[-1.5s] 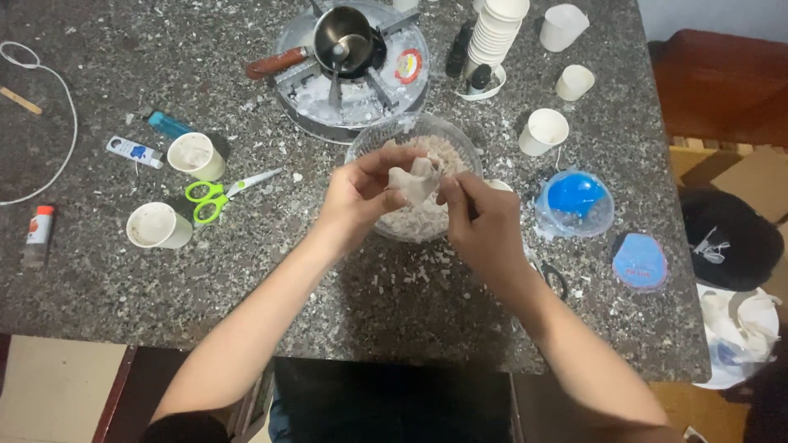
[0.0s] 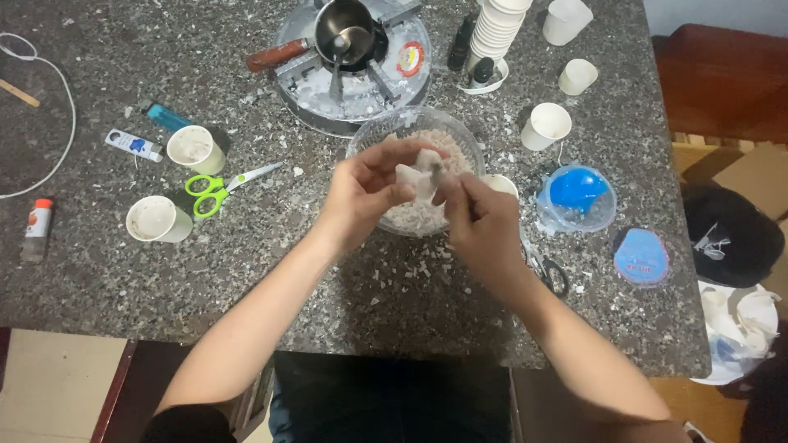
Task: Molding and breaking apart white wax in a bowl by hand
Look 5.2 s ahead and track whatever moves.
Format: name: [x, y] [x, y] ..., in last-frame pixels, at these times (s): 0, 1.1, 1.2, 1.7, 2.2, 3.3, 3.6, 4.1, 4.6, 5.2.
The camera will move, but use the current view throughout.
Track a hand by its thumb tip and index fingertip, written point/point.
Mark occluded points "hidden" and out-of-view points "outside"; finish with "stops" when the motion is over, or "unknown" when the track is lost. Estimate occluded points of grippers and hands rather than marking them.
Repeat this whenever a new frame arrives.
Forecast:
small metal blade: [440, 171] [432, 187] [443, 171] [441, 165] [431, 182] [441, 177] [435, 174] [440, 168] [428, 183] [446, 168]
left hand: [424, 194]/[427, 145] [422, 190]/[425, 144] [417, 179]/[419, 135] [412, 174]/[423, 147] [412, 178]/[422, 147] [414, 179]/[421, 146] [428, 189]/[426, 140] [407, 170]/[422, 142] stops
right hand: [445, 178]/[436, 205] [439, 179]/[440, 218] [452, 173]/[436, 208] [452, 174]/[440, 196] [435, 186]/[434, 213] [448, 176]/[439, 206] [449, 170]/[431, 207] [451, 172]/[440, 197] [434, 187]/[425, 222] [455, 169]/[443, 197]

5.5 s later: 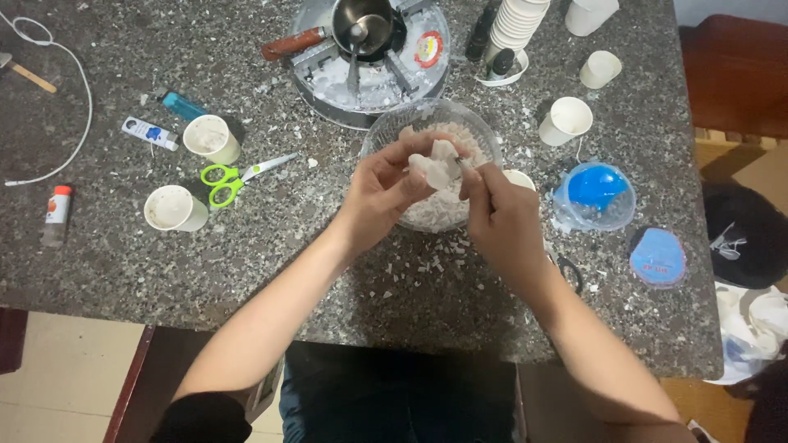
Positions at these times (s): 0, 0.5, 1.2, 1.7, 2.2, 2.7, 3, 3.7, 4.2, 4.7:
white wax piece: [436, 165] [435, 169] [438, 168] [435, 177] [435, 165] [436, 175] [435, 161] [433, 170] [434, 182] [432, 171]
small metal blade: [461, 164] [452, 176] [462, 165] [449, 187] [456, 165] [449, 189] [456, 177] [458, 168] [451, 185] [459, 179]
left hand: [430, 167]/[449, 134] [432, 175]/[448, 140] [433, 174]/[448, 140] [431, 179]/[452, 147] [429, 166]/[449, 138] [432, 180]/[454, 147] [425, 166]/[438, 141] [445, 189]/[448, 141] [443, 205]/[453, 157] [436, 187]/[442, 142]
right hand: [473, 173]/[468, 200] [458, 184]/[460, 213] [471, 174]/[466, 202] [450, 195]/[459, 230] [466, 173]/[468, 198] [450, 192]/[453, 235] [460, 174]/[449, 211] [464, 179]/[465, 200] [456, 188]/[461, 228] [460, 185]/[452, 211]

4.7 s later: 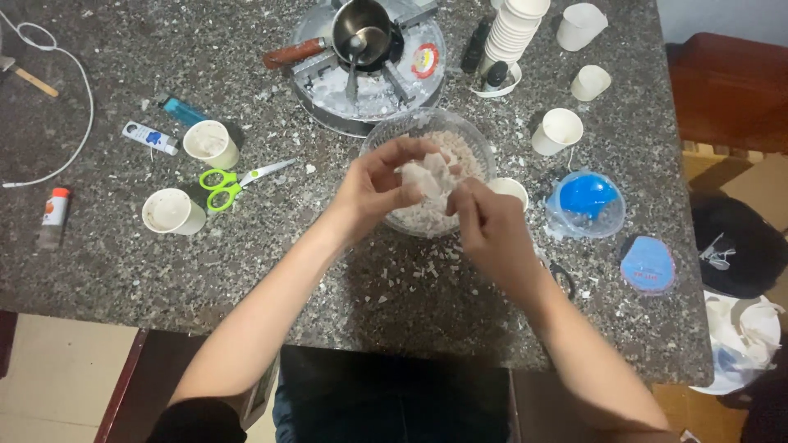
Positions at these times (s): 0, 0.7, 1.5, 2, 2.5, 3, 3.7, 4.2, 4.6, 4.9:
white wax piece: [426, 177] [426, 188] [423, 175] [430, 188] [430, 184] [433, 186] [430, 183] [431, 186] [429, 184] [430, 194]
small metal blade: [452, 186] [447, 192] [454, 190] [447, 189] [452, 185] [450, 194] [451, 184] [449, 193] [449, 182] [445, 200]
left hand: [430, 193]/[436, 149] [436, 210]/[449, 168] [421, 188]/[436, 158] [433, 202]/[441, 165] [439, 201]/[447, 164] [437, 199]/[444, 164] [441, 205]/[443, 163] [441, 208]/[444, 167] [439, 202]/[440, 161] [438, 215]/[441, 170]
right hand: [453, 192]/[445, 217] [451, 196]/[456, 230] [463, 183]/[451, 233] [454, 189]/[446, 210] [454, 186]/[453, 217] [447, 200]/[457, 227] [464, 187]/[465, 217] [445, 200]/[449, 231] [453, 187]/[459, 212] [442, 207]/[450, 229]

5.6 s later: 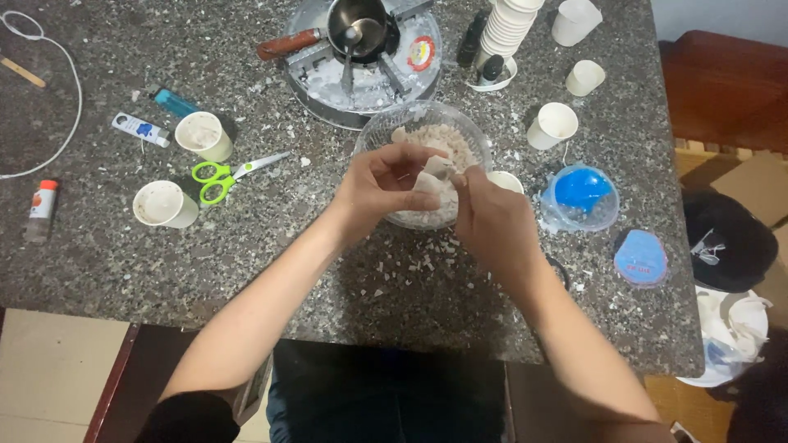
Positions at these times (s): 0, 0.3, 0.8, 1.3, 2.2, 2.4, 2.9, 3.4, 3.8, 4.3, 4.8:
white wax piece: [432, 180] [430, 188] [433, 198] [423, 163] [424, 160] [425, 162] [430, 169] stops
small metal blade: [452, 175] [446, 183] [446, 192] [448, 160] [454, 159] [451, 160] [447, 171] [446, 176] [446, 184] [439, 196] [441, 193]
left hand: [438, 207]/[439, 162] [437, 211]/[440, 167] [440, 226]/[443, 177] [436, 197]/[431, 134] [435, 188]/[429, 139] [436, 192]/[430, 144] [441, 197]/[437, 147] [439, 197]/[438, 153] [436, 202]/[434, 141] [441, 205]/[446, 150] [443, 200]/[443, 141]
right hand: [453, 179]/[467, 203] [450, 191]/[465, 209] [452, 206]/[461, 217] [473, 181]/[451, 161] [461, 173]/[460, 172] [456, 173]/[459, 171] [448, 180]/[448, 182] [449, 180]/[450, 202] [458, 167]/[446, 186] [445, 197]/[444, 215] [445, 197]/[451, 228]

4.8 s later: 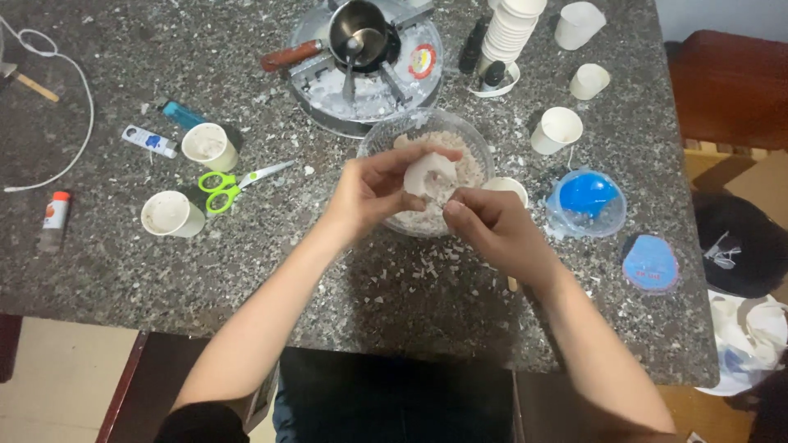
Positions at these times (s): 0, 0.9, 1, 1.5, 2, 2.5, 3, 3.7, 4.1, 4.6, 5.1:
right hand: [446, 204]/[453, 236] [448, 201]/[452, 242] [448, 200]/[453, 240] [438, 201]/[448, 238] [446, 199]/[454, 246] [441, 200]/[447, 241] [441, 208]/[441, 236] [444, 200]/[441, 235] [439, 209]/[436, 249] stops

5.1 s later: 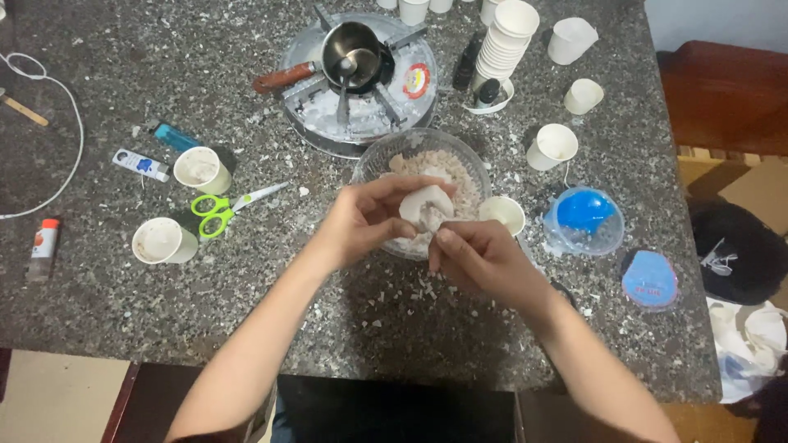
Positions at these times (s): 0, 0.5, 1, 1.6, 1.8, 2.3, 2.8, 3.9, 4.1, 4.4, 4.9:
white wax piece: [426, 207] [421, 213] [423, 212] [426, 209] [425, 214] [426, 211] [414, 190] [414, 191] [409, 194] [414, 207] [417, 206]
small metal blade: [435, 225] [427, 233] [427, 231] [428, 224] [428, 230] [431, 219] [431, 205] [439, 195] [433, 201] [421, 226] [422, 224]
left hand: [425, 235]/[441, 182] [423, 241]/[440, 188] [420, 245]/[432, 189] [424, 239]/[431, 183] [425, 248]/[434, 190] [432, 244]/[434, 184] [431, 216]/[407, 167] [428, 227]/[414, 173] [426, 229]/[416, 166] [424, 236]/[430, 176] [421, 237]/[433, 176]
right hand: [440, 232]/[432, 273] [432, 239]/[426, 272] [430, 237]/[428, 272] [435, 230]/[433, 271] [432, 236]/[431, 277] [435, 225]/[435, 251] [432, 210]/[433, 211] [452, 208]/[426, 242] [446, 211]/[425, 220] [427, 238]/[411, 232] [433, 235]/[421, 223]

